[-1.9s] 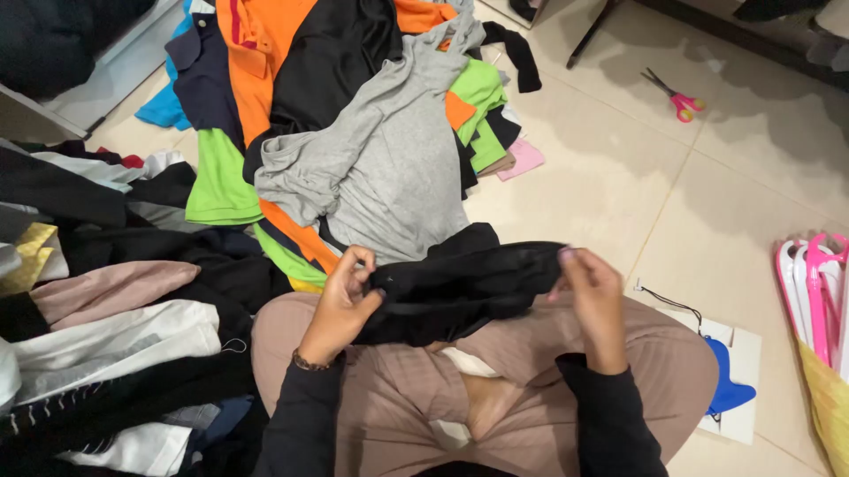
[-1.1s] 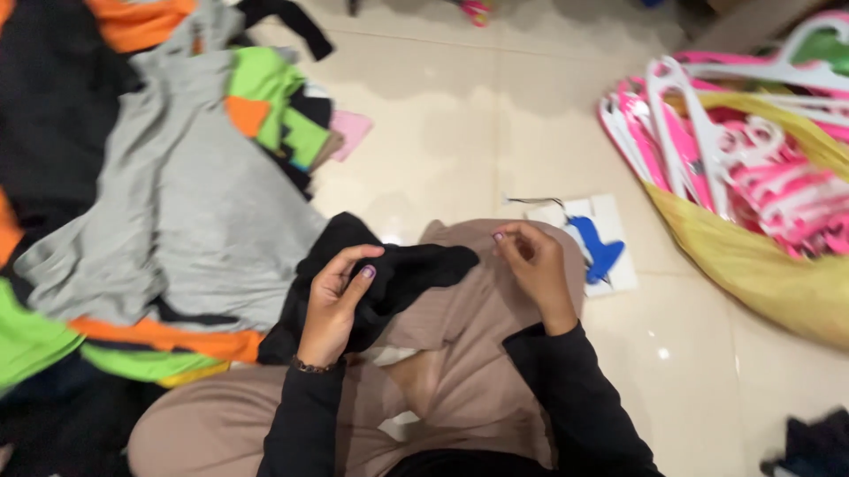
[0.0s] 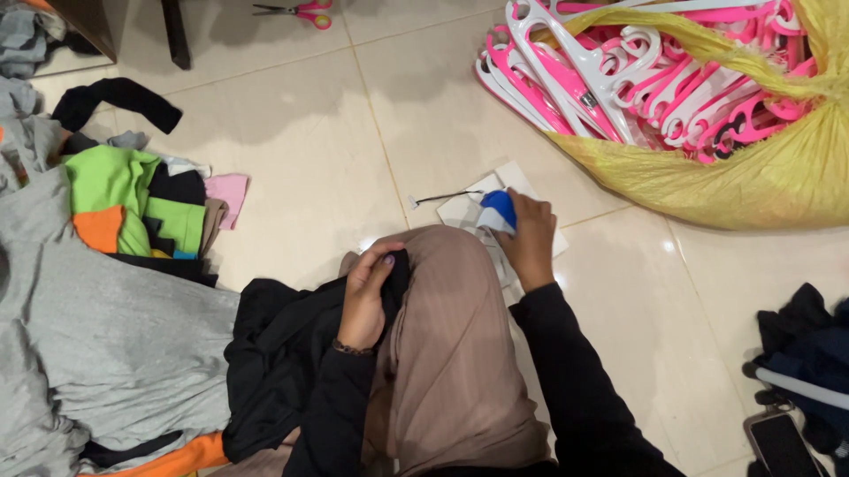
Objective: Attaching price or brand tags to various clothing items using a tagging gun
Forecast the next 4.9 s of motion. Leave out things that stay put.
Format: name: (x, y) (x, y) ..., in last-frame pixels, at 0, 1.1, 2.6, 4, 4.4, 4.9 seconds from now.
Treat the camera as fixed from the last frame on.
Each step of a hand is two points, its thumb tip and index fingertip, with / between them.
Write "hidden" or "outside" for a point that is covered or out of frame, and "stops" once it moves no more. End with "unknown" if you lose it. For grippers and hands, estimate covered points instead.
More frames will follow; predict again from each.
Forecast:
black T-shirt: (285, 351) (179, 419) (251, 374) (203, 402) (165, 441) (155, 451)
blue tagging gun: (497, 212) (237, 389) (389, 274) (225, 371) (187, 391) (211, 375)
black and white striped tag: hidden hidden (489, 218) (264, 407) (226, 419) (225, 403)
left hand: (389, 256)/(399, 244) (250, 413)/(228, 371) (372, 263)/(394, 261) (228, 376)/(225, 350) (218, 451)/(174, 406) (175, 476)/(112, 444)
right hand: (501, 233)/(509, 190) (245, 432)/(253, 368) (493, 229)/(495, 211) (260, 411)/(269, 390) (225, 418)/(231, 397) (215, 410)/(227, 351)

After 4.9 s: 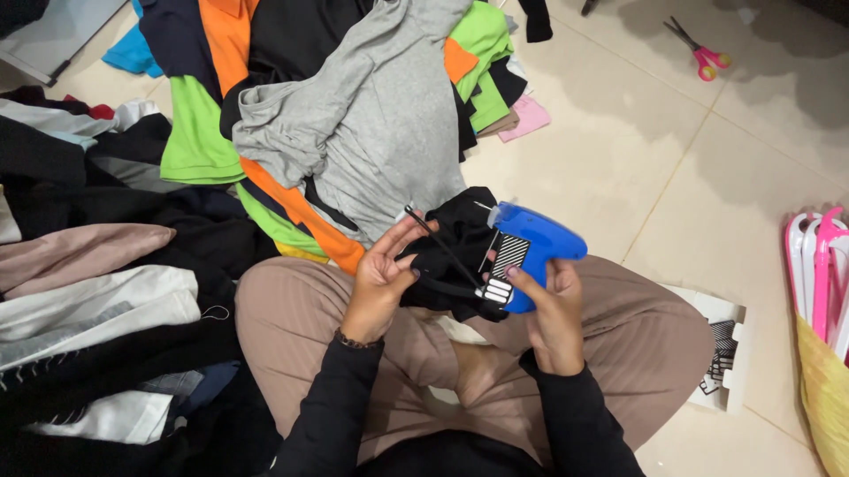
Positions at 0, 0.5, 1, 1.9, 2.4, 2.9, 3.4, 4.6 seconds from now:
black T-shirt: (454, 252) (461, 231) (463, 233) (457, 239) (456, 235) (458, 232) (456, 236) (452, 236)
blue tagging gun: (533, 246) (508, 265) (514, 275) (504, 273) (501, 270) (490, 274) (479, 281) (473, 290)
black and white striped tag: (504, 269) (471, 286) (448, 272) (469, 286) (470, 286) (456, 292) (450, 292) (435, 284)
left hand: (420, 275)/(413, 215) (446, 263)/(437, 248) (437, 260)/(427, 259) (423, 272)/(419, 222) (438, 268)/(441, 226) (443, 271)/(441, 260) (443, 273)/(438, 267) (426, 267)/(426, 257)
right hand: (506, 268)/(535, 239) (470, 279)/(487, 258) (485, 285)/(490, 279) (481, 287)/(485, 278) (475, 281)/(479, 275) (469, 288)/(472, 282) (454, 288)/(462, 290) (449, 299)/(457, 299)

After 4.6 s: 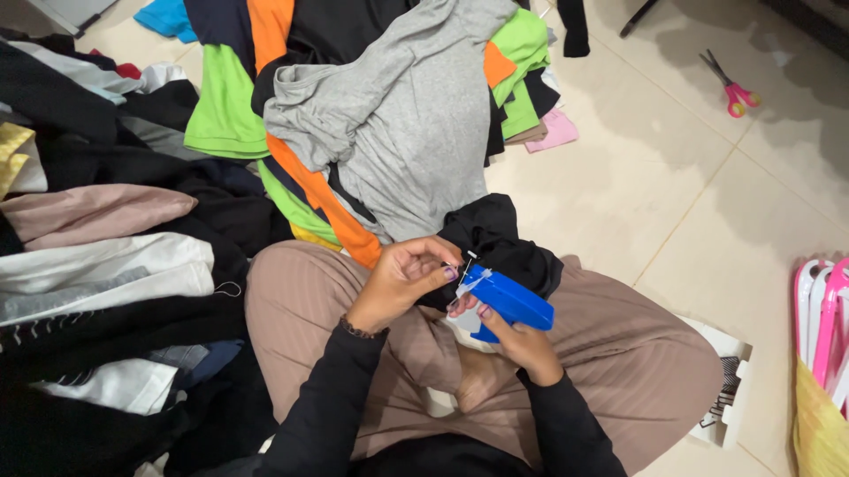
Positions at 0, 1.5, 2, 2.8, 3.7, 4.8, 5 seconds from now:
black T-shirt: (494, 244) (490, 244) (472, 259) (457, 274) (488, 269) (555, 313) (573, 304)
blue tagging gun: (505, 301) (507, 299) (539, 300) (466, 203) (452, 210) stops
black and white striped tag: (460, 289) (460, 293) (441, 256) (435, 315) (397, 315) (513, 198) (553, 179)
left hand: (458, 272)/(458, 262) (462, 265)/(468, 252) (409, 242)/(414, 230) (415, 305)/(418, 293) (412, 270)/(413, 267) (460, 182)/(464, 168) (491, 213)/(509, 202)
right hand: (471, 306)/(475, 306) (464, 293)/(458, 311) (492, 286)/(506, 295) (471, 226)/(476, 189) (537, 326)/(535, 317) (751, 312)/(723, 292) (740, 314)/(724, 298)

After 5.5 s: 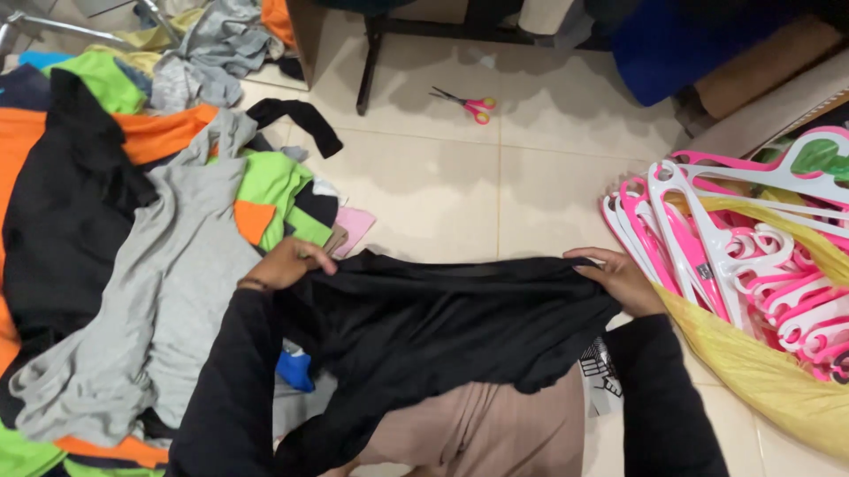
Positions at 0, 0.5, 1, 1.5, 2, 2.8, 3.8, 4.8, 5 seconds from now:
black T-shirt: (438, 329) (454, 218) (464, 206) (486, 204) (484, 208) (478, 220) (469, 213) stops
black and white striped tag: (413, 182) (458, 103) stops
left hand: (323, 263)/(337, 269) (412, 217)/(407, 179) (440, 275)/(430, 236) (438, 303)/(406, 286) (430, 230)/(451, 234) (439, 237)/(433, 213) (400, 264)/(400, 268) (438, 185)/(429, 162) (433, 185)/(416, 145)
right hand: (574, 269)/(566, 250) (528, 202)/(539, 186) (515, 244)/(530, 214) (484, 294)/(510, 307) (508, 232)/(477, 249) (516, 227)/(520, 210) (520, 298)/(526, 263) (503, 185)/(521, 165) (505, 182)/(525, 156)

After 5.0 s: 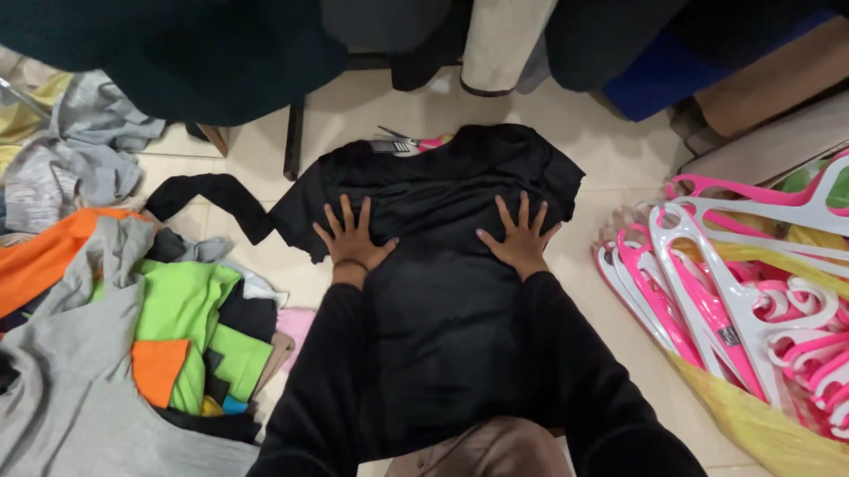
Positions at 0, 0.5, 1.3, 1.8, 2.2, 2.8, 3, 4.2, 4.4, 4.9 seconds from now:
black T-shirt: (438, 272) (440, 277) (450, 285) stops
blue tagging gun: outside outside outside outside (298, 464) outside (337, 464) stops
gray long-sleeved shirt: (80, 391) (80, 391) (80, 391) (145, 440) outside outside outside outside outside outside
left hand: (395, 243)/(367, 198) (428, 427)/(402, 382) outside outside outside outside outside outside outside outside
right hand: (478, 231)/(498, 195) (494, 415)/(500, 362) (340, 459)/(323, 441) outside outside outside outside outside outside outside

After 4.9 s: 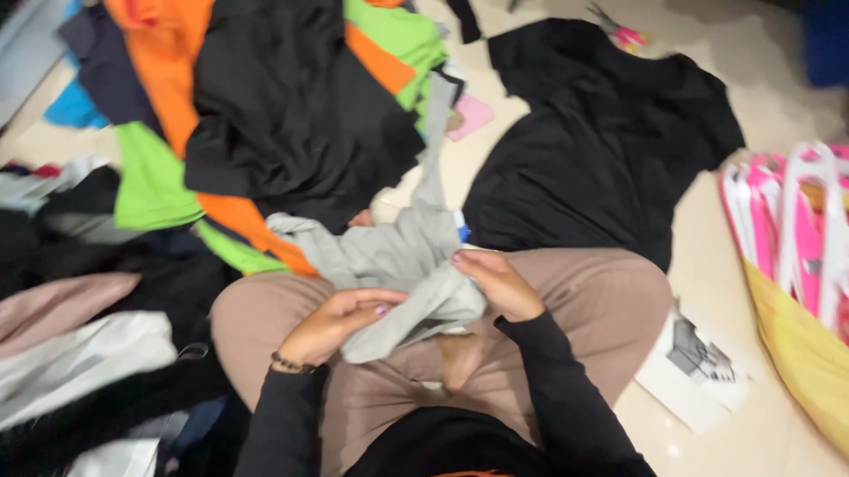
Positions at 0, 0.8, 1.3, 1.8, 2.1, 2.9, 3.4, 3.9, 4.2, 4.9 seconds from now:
gray long-sleeved shirt: (405, 278) (477, 257) (502, 263) (503, 264) (504, 267) (501, 258) (474, 256) (404, 244) (402, 243) (409, 241)
black and white striped tag: hidden hidden (690, 339) (692, 339) (688, 338) (720, 331) (545, 256) (380, 279) (367, 286) (378, 296)
left hand: (389, 306)/(407, 293) (566, 284)/(574, 265) (632, 310)/(638, 295) (631, 309)/(640, 297) (629, 310)/(637, 297) (590, 279)/(598, 267) (450, 245)/(444, 222) (344, 267)/(341, 226) (363, 275)/(346, 241) (374, 286)/(357, 251)
right hand: (453, 259)/(445, 257) (715, 337)/(708, 328) (679, 344)/(701, 345) (678, 339)/(701, 344) (674, 338)/(693, 341) (725, 326)/(742, 328) (545, 256)/(559, 222) (378, 266)/(373, 239) (365, 270)/(362, 248) (379, 288)/(374, 252)

